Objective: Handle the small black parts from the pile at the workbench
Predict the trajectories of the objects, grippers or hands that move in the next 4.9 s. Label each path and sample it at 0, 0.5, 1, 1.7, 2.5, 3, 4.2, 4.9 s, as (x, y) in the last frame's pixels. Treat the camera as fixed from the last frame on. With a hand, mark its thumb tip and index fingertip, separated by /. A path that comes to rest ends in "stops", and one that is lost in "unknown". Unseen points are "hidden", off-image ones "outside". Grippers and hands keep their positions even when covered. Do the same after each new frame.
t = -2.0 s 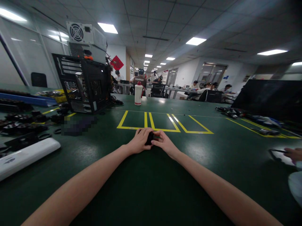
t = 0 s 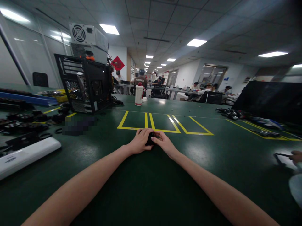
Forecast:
black computer mouse: (150, 139) (150, 139) (150, 138) (150, 140) (151, 139) (151, 139) (151, 139) (143, 133)
left hand: (152, 146)/(155, 132) (152, 146)/(156, 132) (152, 146)/(156, 132) (152, 146)/(155, 132) (152, 146)/(155, 132) (152, 146)/(155, 132) (152, 146)/(156, 133) (147, 136)/(145, 126)
right hand: (153, 138)/(153, 133) (154, 138)/(153, 133) (153, 138)/(154, 134) (154, 140)/(153, 134) (153, 143)/(154, 135) (153, 143)/(154, 135) (155, 140)/(156, 134) (160, 139)/(157, 134)

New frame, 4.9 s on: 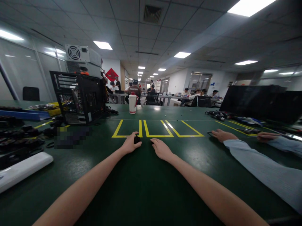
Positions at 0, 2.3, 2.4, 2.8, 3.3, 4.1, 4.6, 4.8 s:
black computer mouse: (136, 139) hidden (73, 180) (141, 141) (146, 142) (143, 144) stops
right hand: (153, 145)/(150, 140) (161, 142)/(162, 141) (160, 142)/(161, 141) (149, 139)/(148, 141) (149, 140)/(150, 138) (147, 148)/(145, 143) (146, 143)/(146, 139) (146, 146)/(146, 141)

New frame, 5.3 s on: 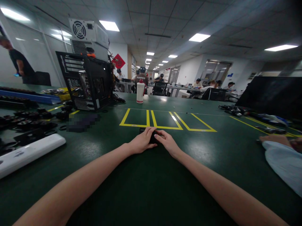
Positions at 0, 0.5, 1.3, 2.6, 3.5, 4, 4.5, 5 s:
left hand: (156, 145)/(158, 128) (156, 146)/(158, 128) (156, 144)/(158, 126) (153, 151)/(157, 133) stops
right hand: (156, 136)/(154, 132) (156, 136)/(155, 132) (158, 135)/(155, 129) (155, 146)/(155, 137) (154, 139)/(153, 135) (155, 141)/(155, 137) (155, 144)/(156, 137) (155, 144)/(155, 138)

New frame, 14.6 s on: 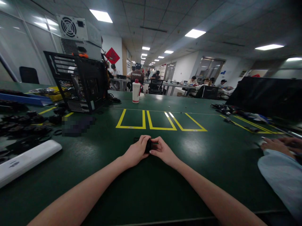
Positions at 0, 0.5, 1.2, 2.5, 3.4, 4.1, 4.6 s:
right hand: (152, 152)/(152, 142) (152, 150)/(151, 141) (152, 150)/(152, 142) (152, 145)/(151, 141) (152, 149)/(152, 142) (152, 147)/(152, 142) (153, 146)/(153, 142)

